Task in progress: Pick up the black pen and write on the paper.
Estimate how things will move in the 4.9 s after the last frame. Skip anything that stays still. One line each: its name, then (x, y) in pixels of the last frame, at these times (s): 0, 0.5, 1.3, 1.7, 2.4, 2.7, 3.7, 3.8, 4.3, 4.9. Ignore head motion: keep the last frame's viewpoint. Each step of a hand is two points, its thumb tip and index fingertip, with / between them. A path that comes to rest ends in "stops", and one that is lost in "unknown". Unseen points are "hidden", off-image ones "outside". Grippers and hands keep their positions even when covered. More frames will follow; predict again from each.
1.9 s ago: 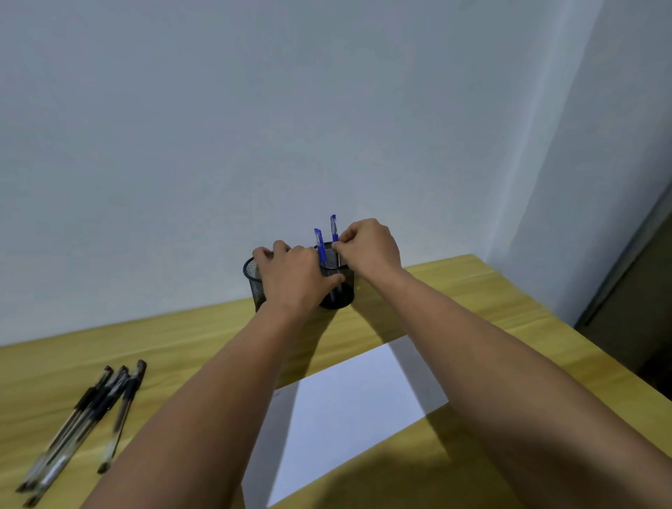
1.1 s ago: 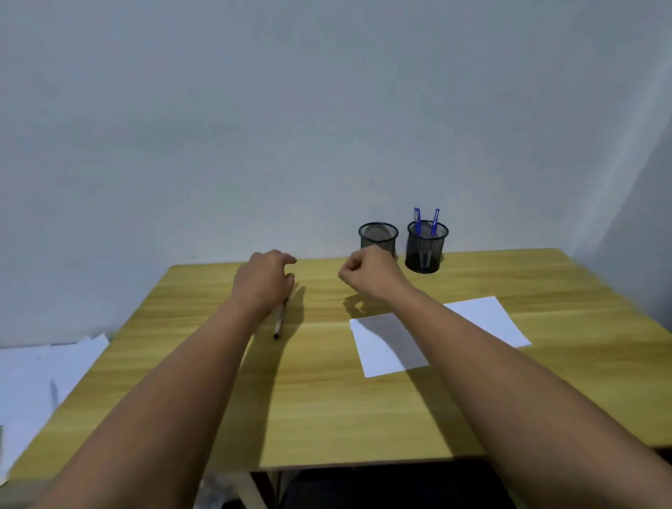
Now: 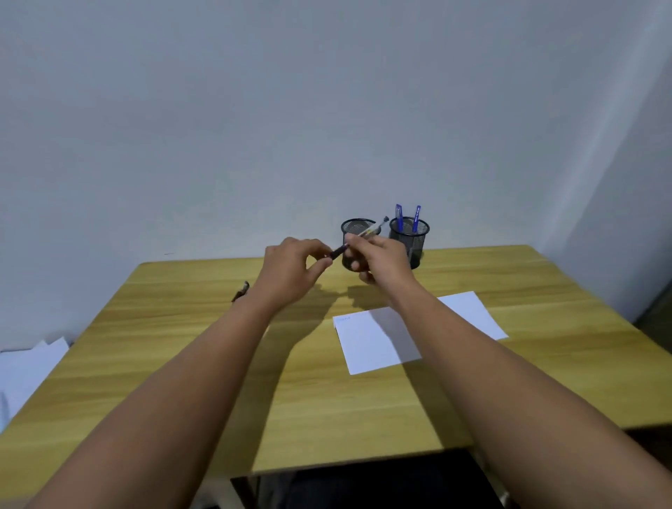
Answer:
black pen: (357, 238) (400, 240) (463, 262) (421, 277) (411, 293) stops
black pen cap: (330, 256) (378, 260) (325, 304) hidden hidden hidden hidden hidden hidden hidden
left hand: (329, 259)/(332, 256) (376, 257)/(369, 285) (324, 305)/(316, 310) (350, 335)/(348, 320) (349, 344)/(346, 313) stops
right hand: (347, 239)/(347, 248) (391, 238)/(386, 254) (441, 258)/(439, 271) (403, 277)/(399, 286) (382, 290)/(392, 308) (379, 295)/(385, 311) (384, 294)/(390, 311) (382, 296)/(389, 313) (387, 295)/(397, 313) (389, 295)/(399, 312)

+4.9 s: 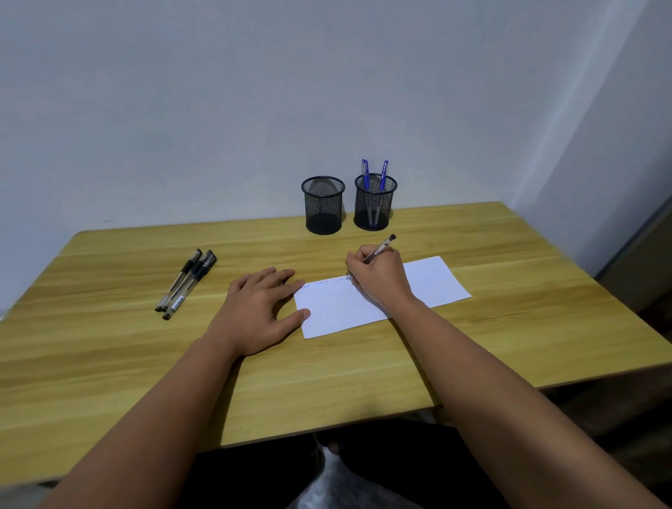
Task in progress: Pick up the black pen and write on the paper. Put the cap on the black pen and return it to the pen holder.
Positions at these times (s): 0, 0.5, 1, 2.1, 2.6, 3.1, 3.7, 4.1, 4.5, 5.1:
black pen: (372, 256) (374, 255) (392, 249) (361, 240) (335, 253) (330, 261) (331, 264) (349, 154) (324, 167) (321, 199)
black pen cap: hidden hidden hidden (282, 284) (286, 269) (297, 252) (307, 235) (347, 117) (324, 142) (312, 169)
left hand: (305, 309)/(303, 280) (304, 309)/(303, 280) (305, 311)/(303, 280) (290, 286)/(271, 290) (277, 272)/(279, 273) (288, 254)/(288, 246) (298, 226)/(303, 222) (314, 209)/(288, 184) (339, 205)/(308, 180) (285, 200)/(267, 185)
right hand: (351, 259)/(361, 276) (357, 255)/(369, 274) (369, 249)/(372, 260) (349, 234)/(344, 238) (337, 251)/(334, 255) (337, 267)/(335, 267) (326, 270)/(328, 273) (343, 153)/(349, 156) (321, 170)/(328, 169) (313, 175)/(309, 173)

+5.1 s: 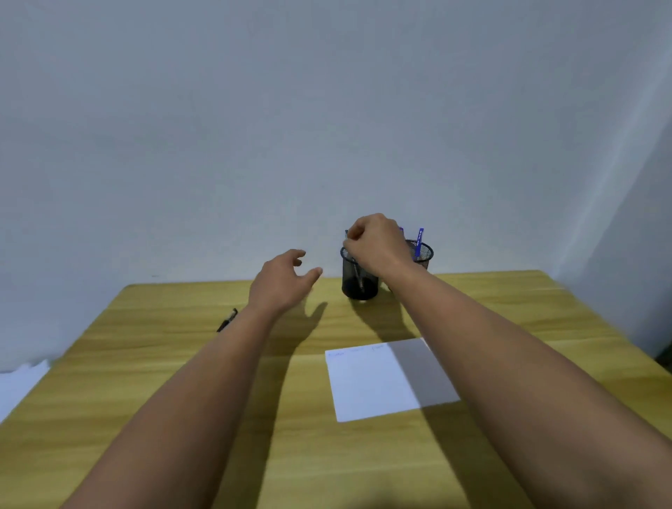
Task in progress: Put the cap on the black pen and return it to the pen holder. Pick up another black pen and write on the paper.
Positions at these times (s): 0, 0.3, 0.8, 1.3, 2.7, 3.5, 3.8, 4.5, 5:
black pen: (220, 352) (220, 352) (216, 349) (280, 322) (455, 287) (433, 320) (439, 330) (431, 331) (427, 332)
black pen cap: (242, 323) (242, 323) (238, 315) hidden (298, 343) hidden hidden hidden hidden
left hand: (322, 267)/(305, 251) (243, 305)/(248, 294) (224, 325)/(227, 324) (223, 306)/(229, 305) (296, 343)/(289, 350) (336, 380)/(334, 354) stops
right hand: (351, 243)/(347, 240) (297, 283)/(290, 284) (241, 334)/(226, 327) (298, 320)/(295, 317) (432, 287)/(430, 296) (411, 321)/(409, 321) (410, 332)/(409, 336) (401, 324)/(412, 343) (397, 330)/(410, 350)

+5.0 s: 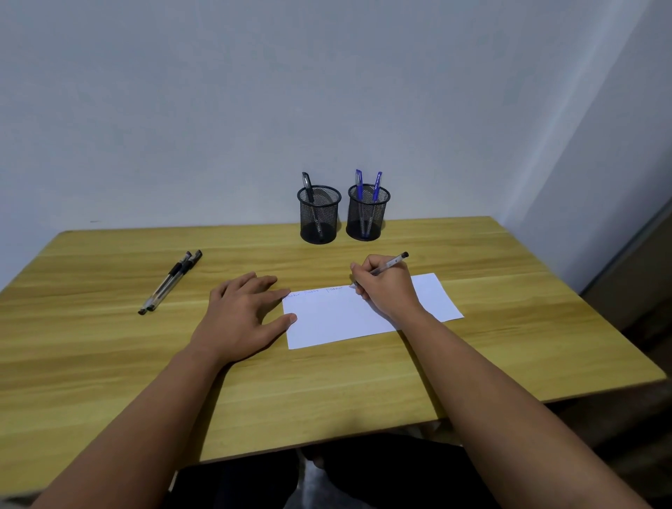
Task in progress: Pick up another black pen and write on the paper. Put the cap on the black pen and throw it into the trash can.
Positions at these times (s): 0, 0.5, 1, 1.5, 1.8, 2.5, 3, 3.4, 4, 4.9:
black pen: (380, 270) (381, 268) (385, 266) (386, 265) (384, 265) (388, 264) (389, 263) (400, 261) (374, 248) (301, 277)
left hand: (290, 315)/(288, 290) (290, 314)/(288, 289) (290, 314)/(288, 289) (290, 314)/(288, 289) (290, 315)/(289, 290) (290, 315)/(288, 290) (291, 316)/(289, 290) (291, 315)/(289, 290) (251, 295)/(241, 284) (254, 288)/(262, 282)
right hand: (353, 269)/(364, 288) (357, 266)/(367, 285) (362, 266)/(372, 285) (364, 265)/(373, 285) (366, 266)/(377, 284) (367, 270)/(382, 284) (372, 268)/(384, 281) (382, 264)/(387, 277) (344, 237)/(352, 255) (285, 278)/(285, 283)

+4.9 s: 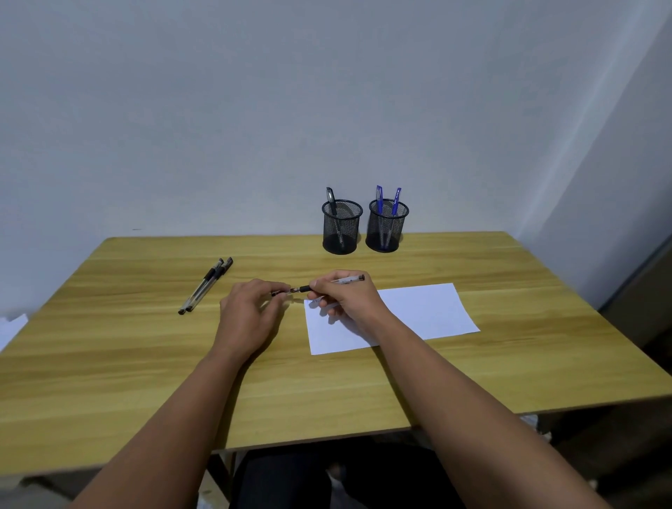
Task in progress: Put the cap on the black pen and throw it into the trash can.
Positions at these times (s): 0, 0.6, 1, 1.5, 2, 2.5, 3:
black pen: (327, 284) (314, 280) (306, 290) (336, 284) (660, 320) (639, 506) hidden
black pen cap: (280, 292) (275, 283) (276, 288) (310, 272) (657, 289) (636, 478) hidden
left hand: (284, 293)/(290, 289) (265, 281)/(267, 279) (268, 283)/(273, 278) (306, 261)/(309, 253) (567, 343)/(538, 321) (601, 365)/(568, 341) (596, 367)/(563, 343)
right hand: (312, 285)/(311, 290) (314, 284)/(310, 284) (306, 297)/(306, 295) (337, 287)/(333, 289) (649, 328)/(642, 326) (631, 497)/outside outside

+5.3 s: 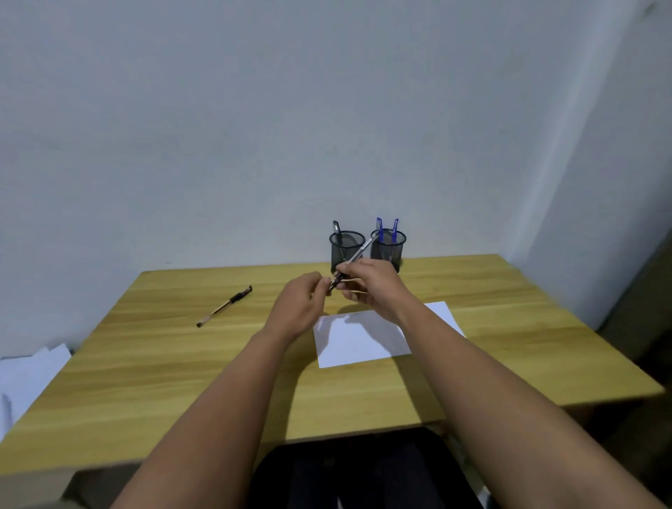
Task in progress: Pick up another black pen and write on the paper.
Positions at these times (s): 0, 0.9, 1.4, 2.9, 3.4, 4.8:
black pen: (354, 258) (432, 247) (408, 286) (400, 296) stops
left hand: (326, 277)/(324, 296) (329, 299)/(317, 316) (324, 328)/(322, 312) (329, 338)/(326, 319) stops
right hand: (339, 269)/(337, 272) (411, 251)/(411, 258) (387, 293)/(386, 295) (381, 299)/(391, 314) (382, 287)/(392, 310) (382, 299)/(391, 314)

